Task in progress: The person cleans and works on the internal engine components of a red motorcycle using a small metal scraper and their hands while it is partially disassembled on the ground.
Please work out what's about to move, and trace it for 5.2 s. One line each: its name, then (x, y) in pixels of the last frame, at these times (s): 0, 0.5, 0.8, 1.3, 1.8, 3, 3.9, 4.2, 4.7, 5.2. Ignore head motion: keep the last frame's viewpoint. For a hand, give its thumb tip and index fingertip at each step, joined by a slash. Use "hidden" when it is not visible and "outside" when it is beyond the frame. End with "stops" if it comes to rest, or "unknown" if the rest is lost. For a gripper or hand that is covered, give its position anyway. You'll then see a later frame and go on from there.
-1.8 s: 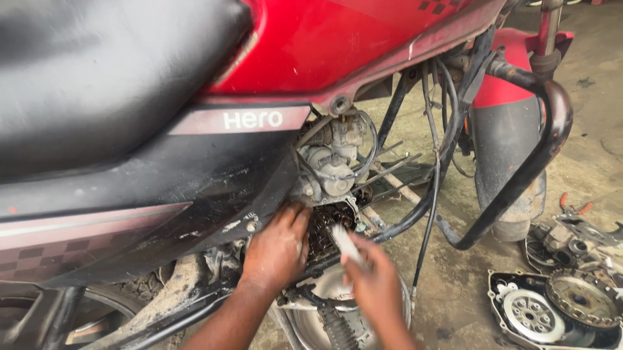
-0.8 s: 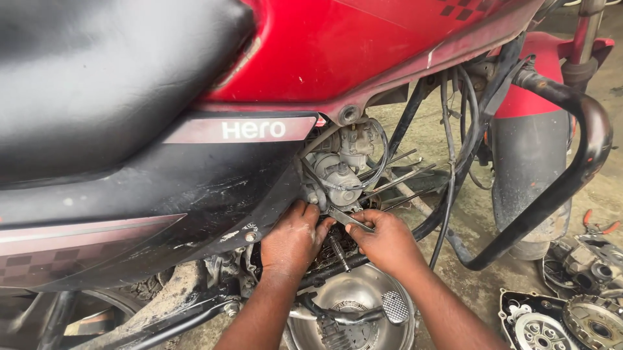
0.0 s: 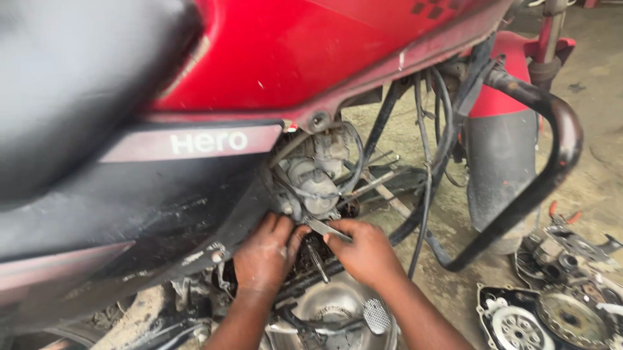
small flat metal scraper: (328, 230) (328, 222) (327, 225) (326, 221) (325, 229) (318, 222) (319, 222) (325, 227) (311, 226) (332, 241)
left hand: (307, 229)/(286, 230) (308, 225)/(289, 227) (306, 221)/(291, 226) (303, 225)/(296, 226) (310, 226)/(296, 225) (300, 225)/(295, 224) (309, 227)/(296, 229) (312, 225)/(292, 226) (301, 227)/(292, 226) (323, 230)/(297, 226)
right hand: (326, 236)/(331, 223) (325, 226)/(324, 213) (323, 227)/(326, 216) (319, 224)/(326, 213) (318, 232)/(325, 232) (318, 229)/(324, 220) (319, 229)/(326, 219) (325, 235)/(331, 224) (316, 236)/(320, 227) (324, 242)/(330, 240)

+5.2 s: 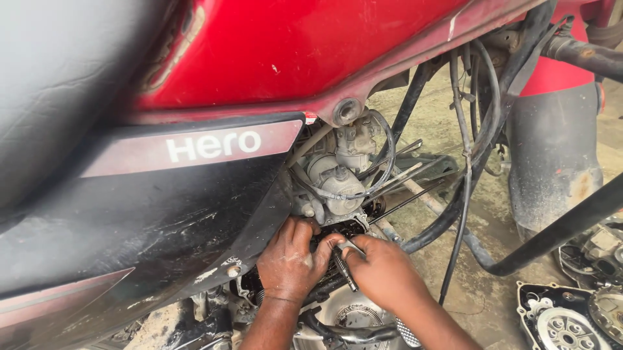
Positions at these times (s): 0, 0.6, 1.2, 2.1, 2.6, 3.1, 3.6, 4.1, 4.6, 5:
small flat metal scraper: (352, 247) (364, 228) (363, 226) (372, 228) (397, 234) (375, 230) (363, 225) (367, 231) (363, 224) (360, 228)
left hand: (342, 236)/(313, 232) (349, 229)/(303, 222) (348, 227)/(305, 225) (356, 228)/(313, 230) (366, 230)/(316, 219) (352, 230)/(306, 224) (350, 236)/(303, 221) (350, 236)/(302, 224) (349, 232)/(300, 226) (346, 230)/(306, 230)
right hand: (343, 249)/(350, 245) (364, 234)/(367, 228) (360, 232)/(365, 221) (369, 235)/(377, 226) (393, 241)/(396, 233) (375, 234)/(380, 228) (361, 230)/(363, 225) (366, 236)/(372, 230) (365, 232)/(369, 221) (360, 236)/(367, 223)

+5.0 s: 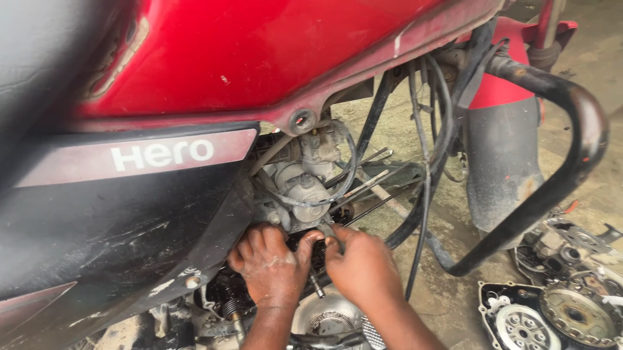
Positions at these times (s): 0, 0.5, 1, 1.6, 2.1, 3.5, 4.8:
right hand: (330, 242)/(337, 228) (344, 246)/(344, 250) (338, 252)/(340, 250) (324, 242)/(328, 231) (328, 239)/(332, 229) (327, 237)/(333, 227) (335, 243)/(339, 235)

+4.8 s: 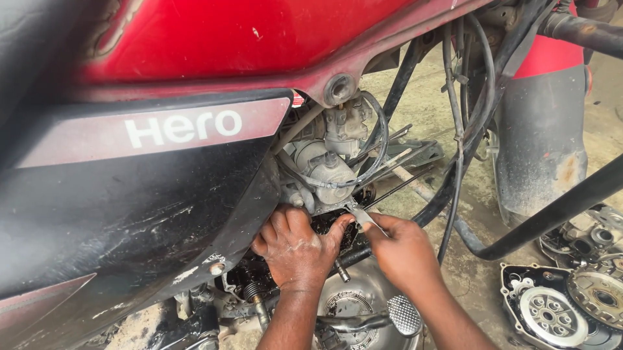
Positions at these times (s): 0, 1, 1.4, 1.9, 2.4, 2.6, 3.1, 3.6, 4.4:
small flat metal scraper: (366, 220) (374, 237) (369, 239) (372, 240) (370, 246) (371, 238) (365, 240) (363, 238) (365, 234)
left hand: (348, 221)/(297, 215) (336, 215)/(295, 220) (334, 214)/(295, 220) (345, 260)/(322, 254) (388, 286)/(365, 251) (392, 297)/(367, 253) (386, 295)/(369, 262) (378, 298)/(362, 253) (372, 289)/(369, 252)
right hand: (369, 226)/(371, 218) (375, 245)/(376, 240) (373, 246)/(372, 241) (378, 246)/(369, 245) (375, 243)/(369, 237) (379, 243)/(372, 238) (372, 242)/(367, 236) stops

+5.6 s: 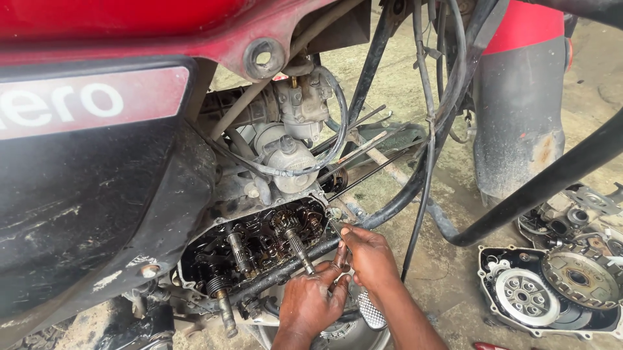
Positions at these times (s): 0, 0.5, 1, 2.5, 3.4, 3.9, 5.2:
small flat metal scraper: (338, 228) (339, 227) (340, 228) (350, 216) (362, 224) (377, 211) (347, 240)
left hand: (343, 282)/(344, 264) (347, 280)/(344, 248) (318, 269)/(319, 251) (339, 222)/(337, 212) (353, 236)/(350, 226) (360, 238)/(356, 230) (327, 258)/(331, 235)
right hand: (345, 232)/(340, 231) (345, 230)/(341, 221) (347, 231)/(340, 242) (350, 225)/(346, 239) (369, 222)/(373, 244) (387, 213)/(385, 233) (356, 235)/(353, 256)

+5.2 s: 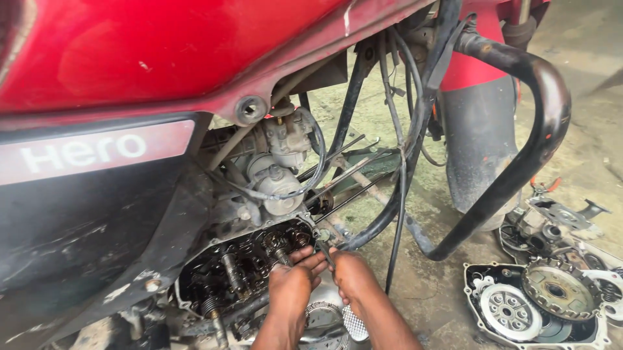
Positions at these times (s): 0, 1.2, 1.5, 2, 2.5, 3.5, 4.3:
small flat metal scraper: (326, 254) (323, 250) (318, 258) (319, 242) (319, 259) (321, 243) (321, 244)
left hand: (307, 271)/(311, 249) (300, 271)/(301, 259) (298, 263)/(303, 260) (297, 261)/(301, 256) (300, 257)/(311, 264) (301, 257)/(303, 256) (297, 257)/(303, 259)
right hand: (334, 249)/(332, 268) (331, 247)/(328, 270) (327, 253)/(322, 274) (329, 243)/(320, 261) (322, 253)/(316, 270) (328, 245)/(327, 255) (328, 245)/(330, 250)

